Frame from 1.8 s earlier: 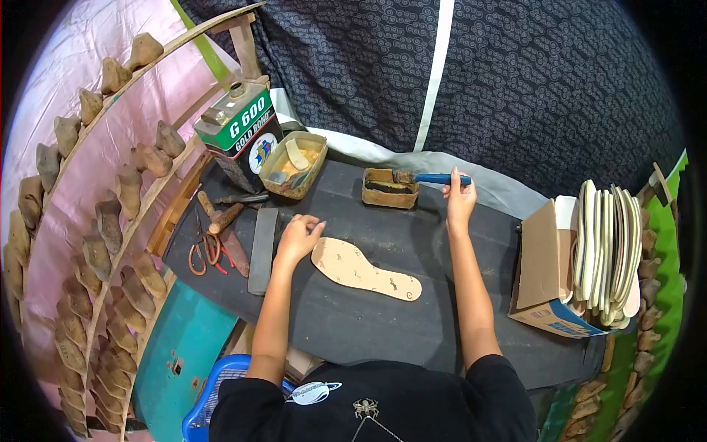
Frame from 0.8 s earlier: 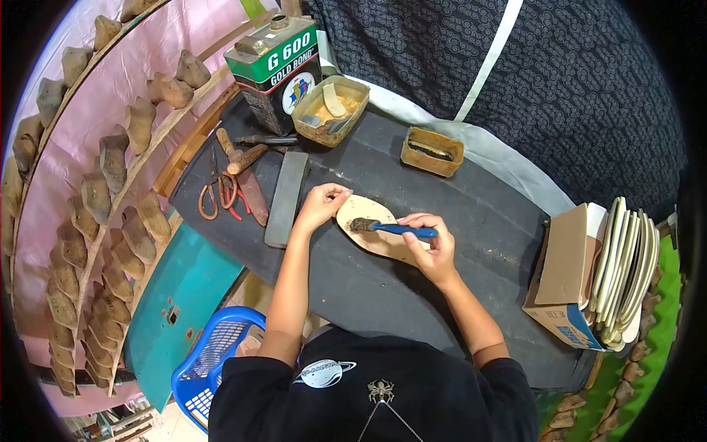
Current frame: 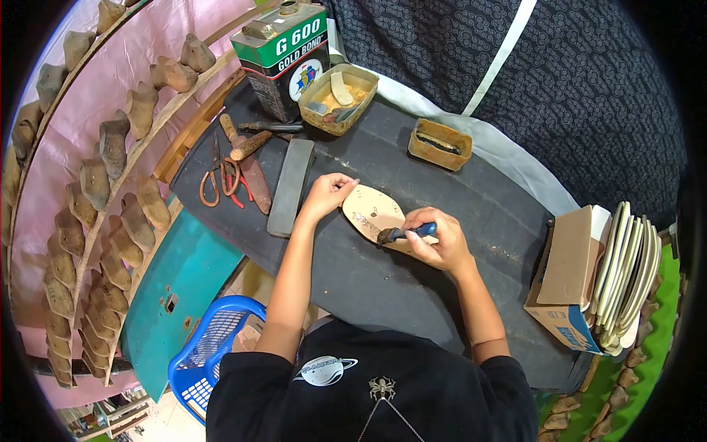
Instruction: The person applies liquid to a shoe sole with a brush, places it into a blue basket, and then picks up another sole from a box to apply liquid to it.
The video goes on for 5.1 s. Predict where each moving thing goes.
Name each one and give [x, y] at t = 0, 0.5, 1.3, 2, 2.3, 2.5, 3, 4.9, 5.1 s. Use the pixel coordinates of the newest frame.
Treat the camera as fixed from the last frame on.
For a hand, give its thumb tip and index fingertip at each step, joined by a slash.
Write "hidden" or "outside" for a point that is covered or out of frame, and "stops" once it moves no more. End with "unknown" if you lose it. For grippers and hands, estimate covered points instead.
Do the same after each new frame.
blue-handled brush: [407, 233] [381, 227] [406, 244] [416, 230] [406, 218] [428, 232] [410, 213] [435, 222] [416, 206]
right hand: [406, 235]/[415, 224] [383, 236]/[390, 224] [409, 241]/[418, 236] [421, 226]/[429, 220] [415, 219]/[423, 211] [430, 219]/[437, 219] [420, 211]/[428, 206] [446, 210]/[450, 208] [430, 204]/[435, 200]

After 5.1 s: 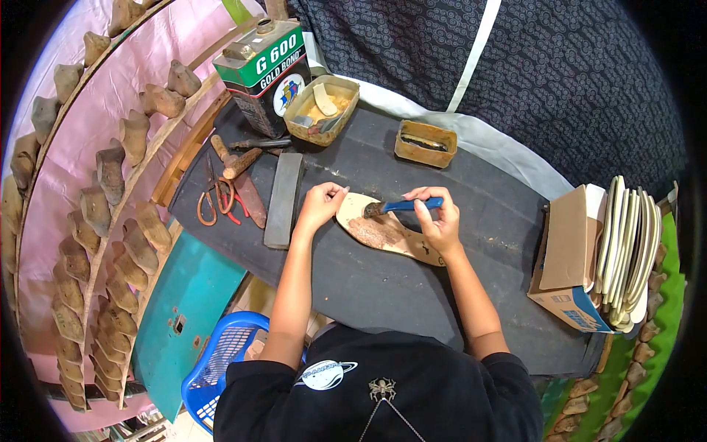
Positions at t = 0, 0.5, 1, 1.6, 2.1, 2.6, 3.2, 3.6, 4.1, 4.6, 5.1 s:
blue-handled brush: [403, 206] [421, 207] [425, 222] [426, 212] [413, 198] [422, 193] [432, 213] [428, 209] [457, 224] [458, 225] [472, 134]
right hand: [417, 202]/[422, 197] [433, 194]/[438, 194] [430, 204]/[435, 206] [435, 196]/[439, 197] [429, 190]/[432, 189] [441, 181]/[443, 181] [443, 194]/[447, 197] [443, 197]/[446, 198] [470, 203]/[470, 206] [470, 207]/[471, 208] [493, 123]/[492, 125]

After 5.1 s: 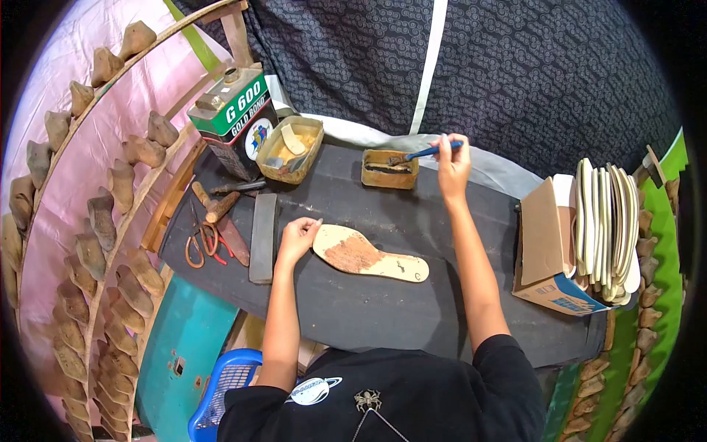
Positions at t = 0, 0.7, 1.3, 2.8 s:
blue-handled brush: [425, 152] [427, 147] [405, 250] [422, 264]
left hand: [319, 222]/[319, 227] [320, 223]/[321, 224] [320, 219]/[318, 212] [322, 221]/[321, 214]
right hand: [444, 139]/[444, 141] [444, 131]/[444, 134] [427, 243]/[431, 238] [426, 253]/[431, 251]

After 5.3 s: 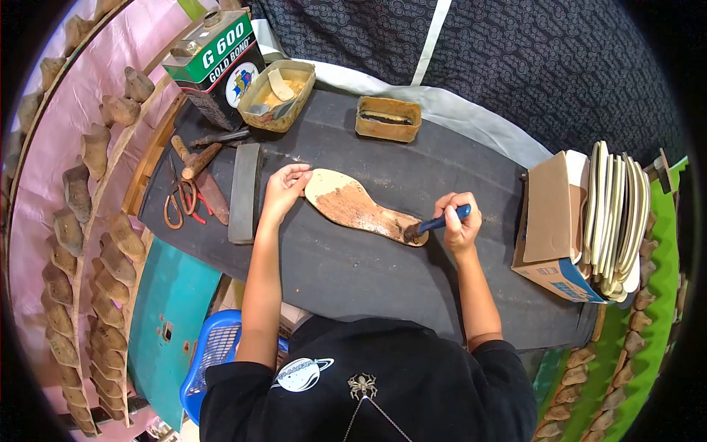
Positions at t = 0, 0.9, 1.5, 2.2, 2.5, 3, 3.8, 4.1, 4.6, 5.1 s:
blue-handled brush: [435, 223] [433, 211] [447, 217] [451, 216] [440, 211] [439, 209] [444, 217] [445, 219] [448, 216] [448, 225]
right hand: [445, 206]/[449, 208] [449, 200]/[452, 198] [458, 195]/[462, 197] [460, 197]/[467, 201] [449, 198]/[461, 199] [448, 197]/[460, 200] [451, 199]/[462, 206] [455, 197]/[463, 207] [457, 195]/[468, 207] [452, 204]/[464, 215]

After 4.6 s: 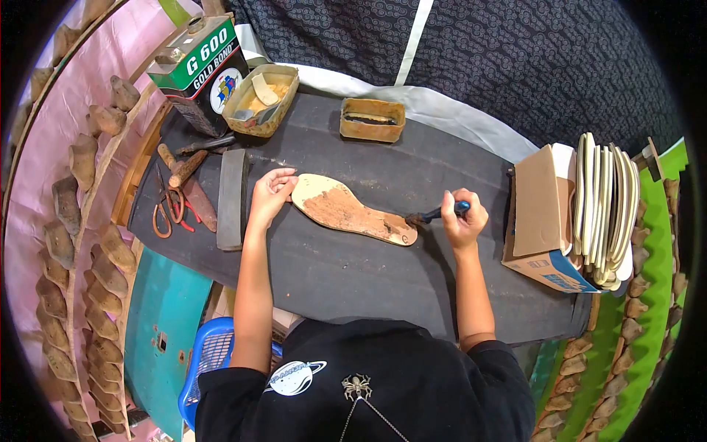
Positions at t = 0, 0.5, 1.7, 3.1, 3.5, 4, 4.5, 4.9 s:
blue-handled brush: [435, 213] [436, 223] [438, 235] [435, 246] [438, 237] [412, 251] [418, 235] [414, 229]
right hand: [444, 193]/[454, 204] [438, 202]/[451, 212] [449, 220]/[460, 230] [447, 232]/[458, 239] [450, 221]/[459, 231] [422, 236]/[432, 242] [425, 213]/[435, 222] [421, 222]/[435, 224]

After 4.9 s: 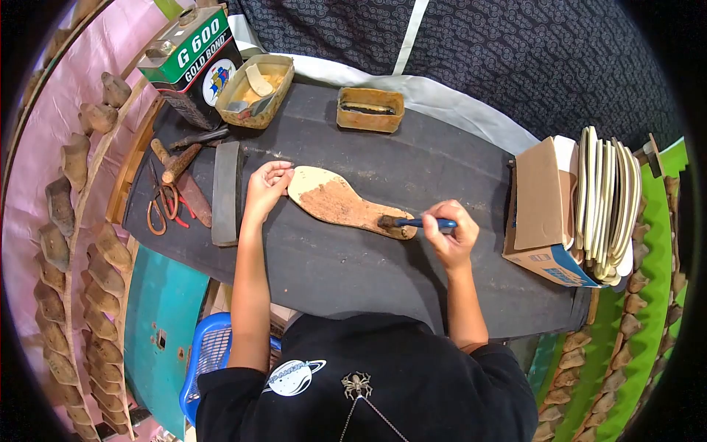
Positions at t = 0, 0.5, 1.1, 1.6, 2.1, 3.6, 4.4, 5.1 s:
blue-handled brush: [415, 223] [442, 229] [444, 223] [440, 219] [435, 213] [400, 99] [398, 109] [398, 109]
tan shoe sole: [350, 207] [350, 207] [350, 207] [351, 207] hidden [351, 208] [344, 211] [315, 347]
right hand: [422, 216]/[436, 218] [451, 216]/[456, 215] [457, 203]/[457, 205] [464, 203]/[462, 206] [464, 197]/[460, 200] [425, 92]/[424, 91] [443, 100]/[455, 88] [286, 308]/[277, 300]

